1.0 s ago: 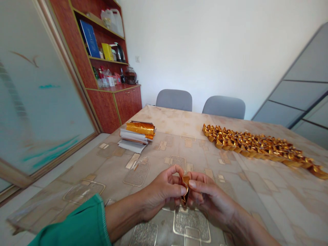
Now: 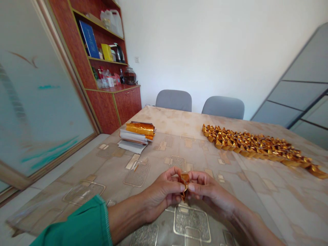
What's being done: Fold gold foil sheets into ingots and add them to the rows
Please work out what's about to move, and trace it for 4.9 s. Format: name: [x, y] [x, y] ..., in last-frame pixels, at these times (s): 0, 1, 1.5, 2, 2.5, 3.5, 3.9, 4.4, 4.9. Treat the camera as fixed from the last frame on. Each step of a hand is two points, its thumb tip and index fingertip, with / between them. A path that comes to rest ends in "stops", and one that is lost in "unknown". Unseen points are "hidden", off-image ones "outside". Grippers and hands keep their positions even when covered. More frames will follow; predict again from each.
folded gold foil ingot: [184, 184] [186, 172] [186, 174] [188, 179] [183, 180] [181, 180] [181, 180] [186, 178] [185, 178]
left hand: [188, 190]/[182, 176] [184, 175]/[184, 168] [185, 173]/[182, 169] [186, 176]/[185, 171] [185, 177]/[183, 173] [185, 174]/[186, 174] [185, 174]/[186, 173] [185, 176]/[186, 172] [183, 175]/[184, 171]
right hand: [189, 187]/[186, 187] [189, 178]/[185, 172] [199, 175]/[191, 177] [193, 177]/[187, 175] [188, 180]/[183, 180] [186, 179]/[180, 183] [185, 179]/[178, 184] [190, 179]/[185, 181] [190, 177]/[184, 178]

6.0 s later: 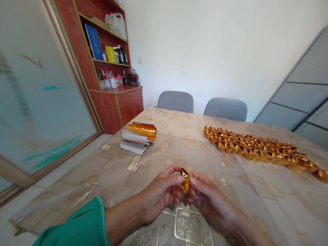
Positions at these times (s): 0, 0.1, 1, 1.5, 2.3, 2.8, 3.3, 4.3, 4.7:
right hand: [190, 179]/[186, 186] [189, 180]/[185, 185] [187, 178]/[184, 185] [192, 173]/[186, 180] [193, 190]/[191, 185] [190, 192]/[187, 190] [189, 193]/[186, 191] [190, 193]/[187, 177] [189, 190]/[189, 178]

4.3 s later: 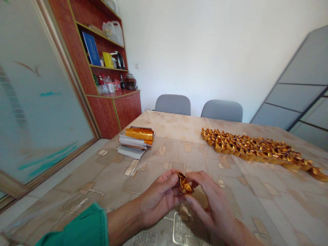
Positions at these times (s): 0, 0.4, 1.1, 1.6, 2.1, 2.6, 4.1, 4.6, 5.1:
folded gold foil ingot: [185, 184] [184, 183] [181, 184] [185, 186] [183, 187] [183, 189] [206, 163] [313, 183] [313, 174]
left hand: [178, 177]/[178, 175] [180, 179]/[178, 175] [181, 179]/[183, 176] [184, 181]/[186, 180] [183, 179]/[187, 178] [182, 179]/[186, 179] [176, 173]/[173, 167] [177, 172]/[174, 168] [176, 167]/[170, 164]
right hand: [187, 196]/[184, 180] [187, 193]/[186, 181] [192, 183]/[185, 178] [191, 181]/[188, 189] [192, 185]/[193, 199] [191, 187]/[191, 200] [212, 165]/[209, 168] [309, 183]/[308, 185] [312, 171]/[310, 176]

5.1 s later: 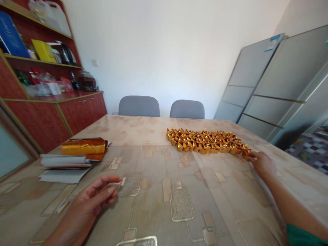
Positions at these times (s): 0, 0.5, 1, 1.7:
left hand: [119, 185]/[119, 180] [114, 178]/[114, 175] [64, 162]/[79, 155] [59, 159]/[71, 159]
right hand: [247, 154]/[247, 157] [249, 150]/[247, 149] [157, 164]/[155, 166] [141, 182]/[141, 180]

